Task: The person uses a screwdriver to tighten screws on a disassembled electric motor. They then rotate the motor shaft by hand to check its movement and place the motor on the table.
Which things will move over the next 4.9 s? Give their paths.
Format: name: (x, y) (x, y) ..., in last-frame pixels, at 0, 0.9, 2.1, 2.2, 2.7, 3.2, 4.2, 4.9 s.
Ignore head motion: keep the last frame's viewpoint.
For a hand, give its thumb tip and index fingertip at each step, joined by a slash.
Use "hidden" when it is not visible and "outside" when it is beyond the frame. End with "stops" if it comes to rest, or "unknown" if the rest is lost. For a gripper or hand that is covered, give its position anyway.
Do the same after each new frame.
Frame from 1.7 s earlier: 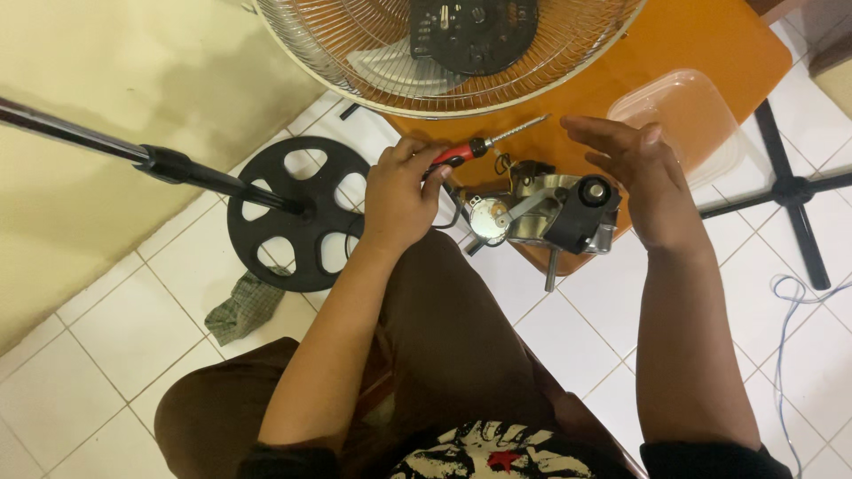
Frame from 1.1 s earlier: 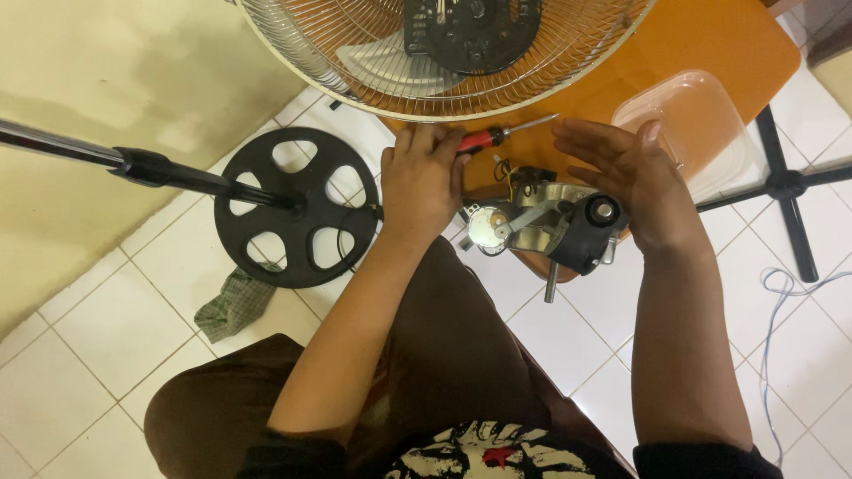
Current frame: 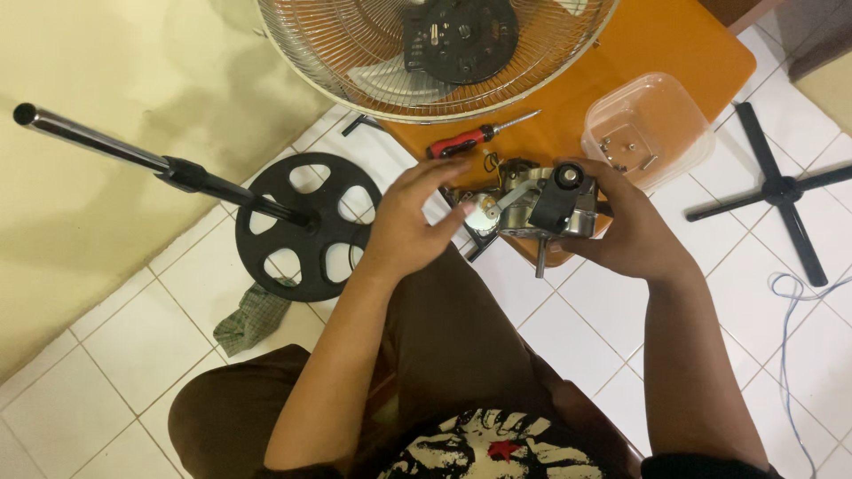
silver electric fan motor: (543, 202) (517, 208) (403, 198) (404, 193) (409, 183) (402, 186) (296, 238) (234, 216)
left hand: (472, 207)/(464, 165) (475, 247)/(475, 187) (346, 290)/(319, 254) (338, 289)/(308, 249) (330, 281)/(294, 230) (280, 290)/(268, 231) (339, 286)/(222, 236) (256, 297)/(218, 231)
right hand: (555, 247)/(567, 164) (527, 249)/(525, 171) (417, 265)/(379, 261) (415, 259)/(379, 257) (411, 245)/(377, 252) (407, 238)/(369, 246) (295, 293)/(250, 313) (307, 267)/(284, 129)

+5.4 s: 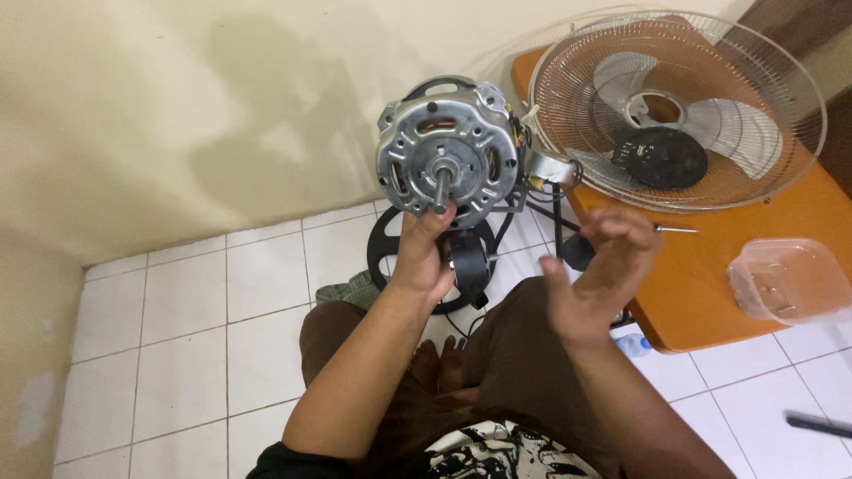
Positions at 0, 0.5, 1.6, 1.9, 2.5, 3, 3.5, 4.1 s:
silver electric fan motor: (447, 154) (445, 148) (377, 41) (354, 21) (351, 11) (369, 25) (382, 32) (382, 38)
left hand: (446, 211)/(450, 184) (451, 208)/(450, 177) (389, 67)/(352, 40) (361, 43)/(343, 20) (366, 49)/(314, 8) (383, 63)/(321, 14) (392, 73)/(328, 10) (391, 79)/(328, 14)
right hand: (530, 260)/(604, 216) (479, 261)/(491, 212) (451, 140)/(456, 89) (465, 71)/(487, 15) (389, 112)/(407, 63) (408, 101)/(398, 77) (411, 102)/(393, 70) (412, 98)/(391, 81)

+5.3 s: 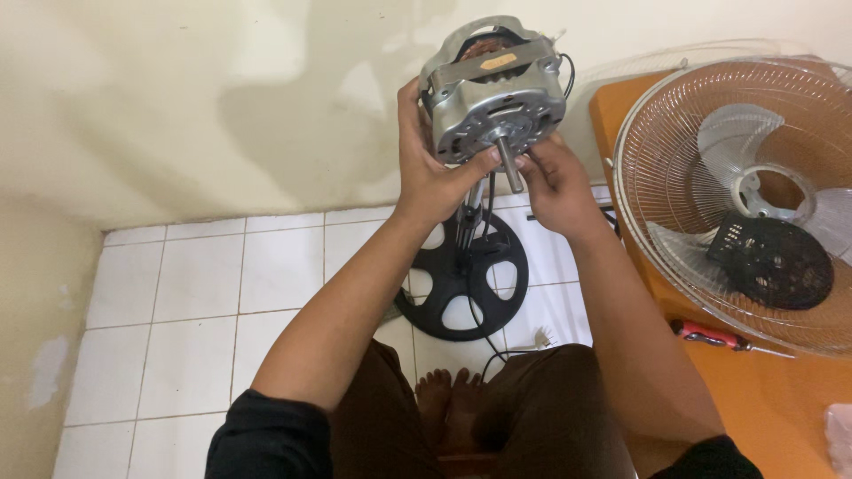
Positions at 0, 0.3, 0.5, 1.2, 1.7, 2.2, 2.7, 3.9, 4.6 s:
silver electric fan motor: (493, 96) (508, 93) (516, 89) (515, 103) (507, 93) (502, 97) (499, 94) (516, 77) (507, 78)
left hand: (502, 149)/(441, 73) (511, 154)/(456, 68) (516, 150)/(464, 65) (515, 164)/(459, 79) (512, 152)/(460, 73) (508, 156)/(452, 80) (508, 147)/(449, 81) (518, 141)/(460, 67) (511, 137)/(457, 63)
right hand: (515, 158)/(505, 141) (519, 164)/(506, 148) (513, 164)/(508, 154) (524, 172)/(511, 159) (527, 171)/(509, 157) (525, 171)/(508, 150) (525, 171)/(505, 151) (522, 157)/(515, 146) (518, 157)/(510, 142)

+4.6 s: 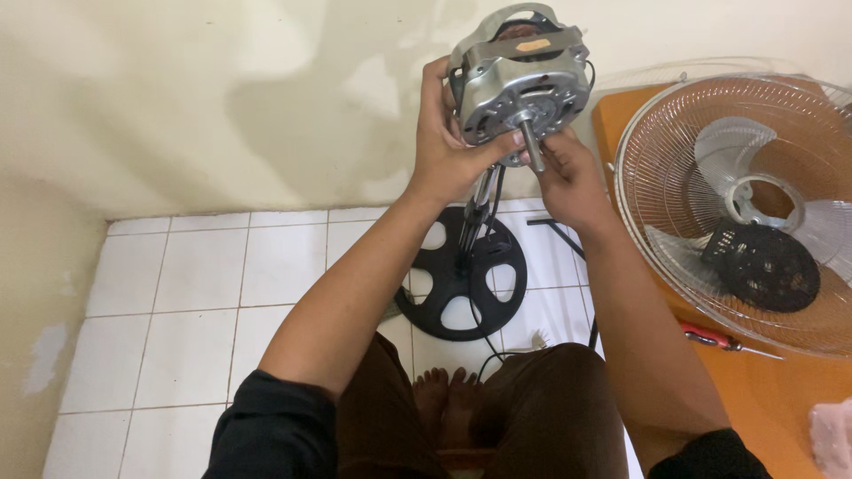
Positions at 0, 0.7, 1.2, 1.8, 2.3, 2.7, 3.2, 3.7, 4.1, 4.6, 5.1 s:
silver electric fan motor: (519, 80) (526, 85) (529, 89) (534, 84) (533, 83) (535, 76) (511, 34) (496, 38) (492, 41) (501, 50) (523, 67)
left hand: (522, 138)/(471, 62) (525, 145)/(476, 61) (525, 150)/(476, 63) (532, 146)/(482, 68) (527, 144)/(477, 65) (534, 136)/(482, 58) (523, 22)/(473, 28) (501, 24)/(463, 51) (503, 31)/(462, 47) (510, 68)/(461, 34) (523, 108)/(475, 46)
right hand: (525, 159)/(518, 144) (540, 165)/(526, 146) (539, 164)/(526, 147) (532, 173)/(530, 147) (552, 174)/(533, 155) (537, 158)/(532, 149) (550, 93)/(531, 79) (538, 87)/(520, 85) (523, 103)/(508, 93) (516, 135)/(507, 115) (521, 154)/(515, 134)

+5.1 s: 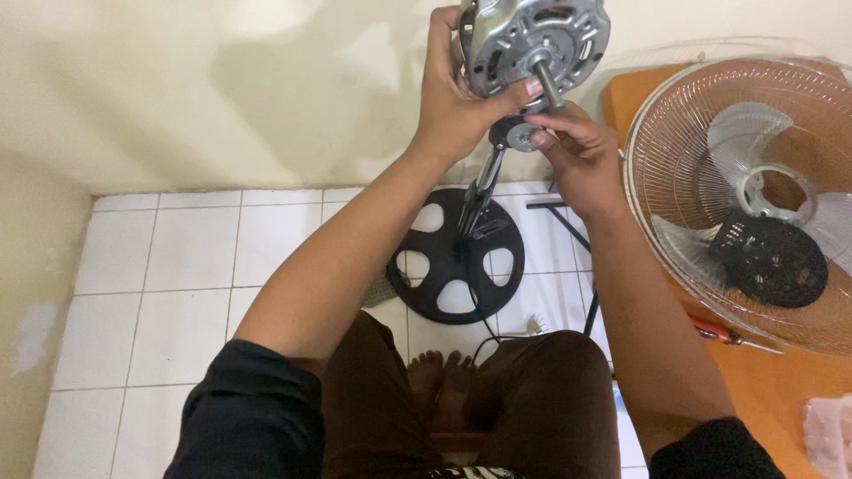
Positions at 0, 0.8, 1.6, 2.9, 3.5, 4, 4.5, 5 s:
silver electric fan motor: (534, 43) (549, 56) (546, 62) (536, 72) (551, 74) (541, 77) stops
left hand: (532, 86)/(483, 18) (543, 121)/(495, 29) (542, 124)/(491, 43) (536, 132)/(480, 61) (547, 134)/(496, 49) (536, 139)/(486, 59) stops
right hand: (527, 136)/(522, 115) (535, 143)/(535, 128) (543, 150)/(542, 139) (533, 151)/(533, 140) (496, 164)/(519, 117) (498, 168)/(539, 117) (478, 155)/(527, 120) (476, 157)/(516, 117)

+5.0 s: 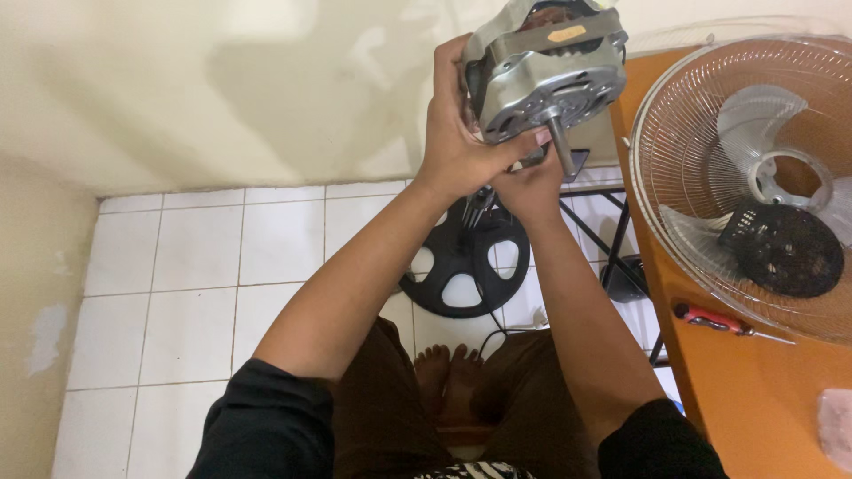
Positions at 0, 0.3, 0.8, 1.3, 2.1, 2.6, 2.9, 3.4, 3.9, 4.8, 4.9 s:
silver electric fan motor: (546, 69) (543, 68) (532, 61) (528, 61) (543, 67) (544, 69) (525, 59) (534, 56) (539, 52) (554, 45) (555, 44)
left hand: (543, 134)/(486, 49) (545, 134)/(485, 40) (542, 122)/(481, 23) (540, 121)/(470, 29) (536, 137)/(493, 27) (540, 138)/(490, 38) (523, 129)/(480, 22) (533, 127)/(488, 19) (546, 122)/(485, 16) (553, 120)/(497, 4) (552, 122)/(498, 4)
right hand: (477, 153)/(517, 111) (483, 145)/(520, 107) (479, 150)/(518, 105) (484, 144)/(523, 102) (484, 146)/(525, 114) (475, 145)/(520, 106) (481, 152)/(517, 111) (489, 160)/(509, 111) (487, 158)/(546, 83) (520, 152)/(571, 109) (536, 160)/(600, 118)

